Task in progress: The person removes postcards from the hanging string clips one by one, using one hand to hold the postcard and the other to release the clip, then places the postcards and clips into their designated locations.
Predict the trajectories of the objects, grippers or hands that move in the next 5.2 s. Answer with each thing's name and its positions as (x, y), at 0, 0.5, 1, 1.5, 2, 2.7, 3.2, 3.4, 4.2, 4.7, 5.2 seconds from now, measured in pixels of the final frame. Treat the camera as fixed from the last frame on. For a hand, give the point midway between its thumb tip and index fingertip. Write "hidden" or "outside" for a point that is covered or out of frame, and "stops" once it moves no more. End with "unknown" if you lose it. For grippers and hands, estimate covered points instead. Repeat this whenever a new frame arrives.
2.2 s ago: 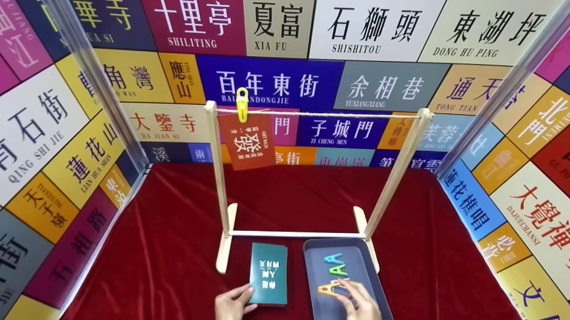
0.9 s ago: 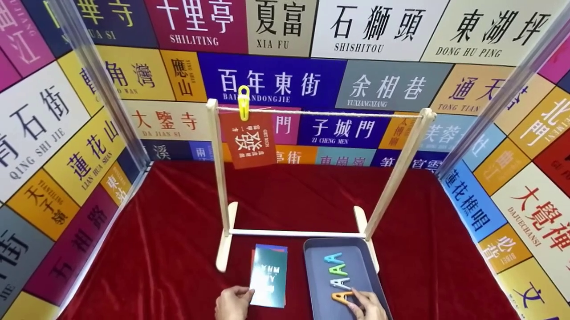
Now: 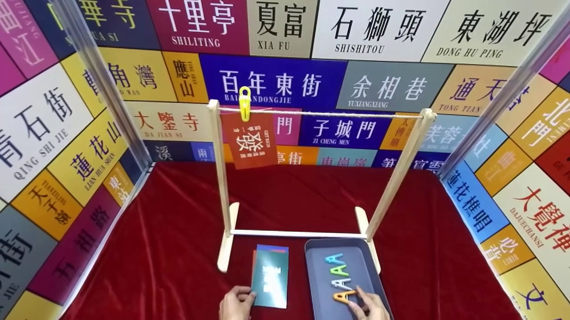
left hand: (260, 286) (256, 279) (258, 267) (261, 257) (256, 235) (262, 204) (246, 176) (245, 170) (247, 153) stops
right hand: (359, 289) (355, 286) (345, 280) (336, 271) (324, 258) (314, 227) (304, 201) (300, 189) (270, 124) (254, 100) (247, 92)

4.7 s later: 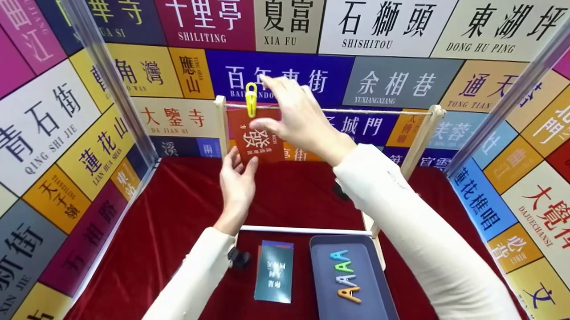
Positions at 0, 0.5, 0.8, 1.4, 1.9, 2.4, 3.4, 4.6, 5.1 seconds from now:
red postcard: (256, 137) (255, 140) (255, 141) (256, 143) (261, 147) (263, 146) (264, 159) (265, 180) (265, 194)
yellow clip: (251, 100) (251, 99) (252, 99) (254, 103) (261, 95) (263, 86) (279, 108) (297, 144) (315, 168)
left hand: (251, 148) (250, 153) (251, 156) (255, 160) (258, 165) (259, 165) (259, 177) (259, 200) (259, 214)
right hand: (261, 96) (254, 88) (252, 95) (258, 97) (266, 90) (265, 80) (287, 98) (310, 137) (328, 162)

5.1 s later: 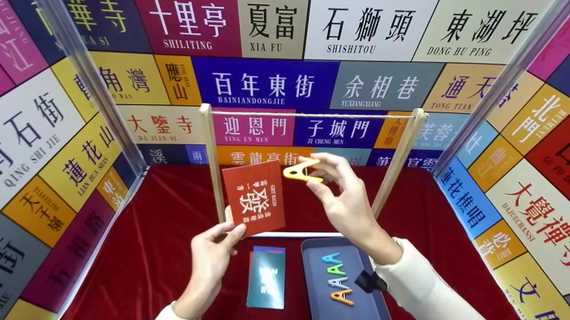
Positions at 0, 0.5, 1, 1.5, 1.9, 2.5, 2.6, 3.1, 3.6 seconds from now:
red postcard: (254, 199) (252, 210) (254, 221) (256, 235) (256, 242) (259, 248) (261, 250) (266, 255) (269, 264)
yellow clip: (302, 172) (313, 198) (323, 217) (339, 230) (342, 242) (344, 260) (341, 263) (341, 271) (340, 284)
left hand: (248, 219) (245, 229) (246, 240) (248, 253) (249, 260) (251, 265) (251, 266) (258, 272) (262, 278)
right hand: (314, 166) (325, 191) (333, 210) (349, 224) (355, 236) (355, 252) (354, 256) (352, 267) (349, 280)

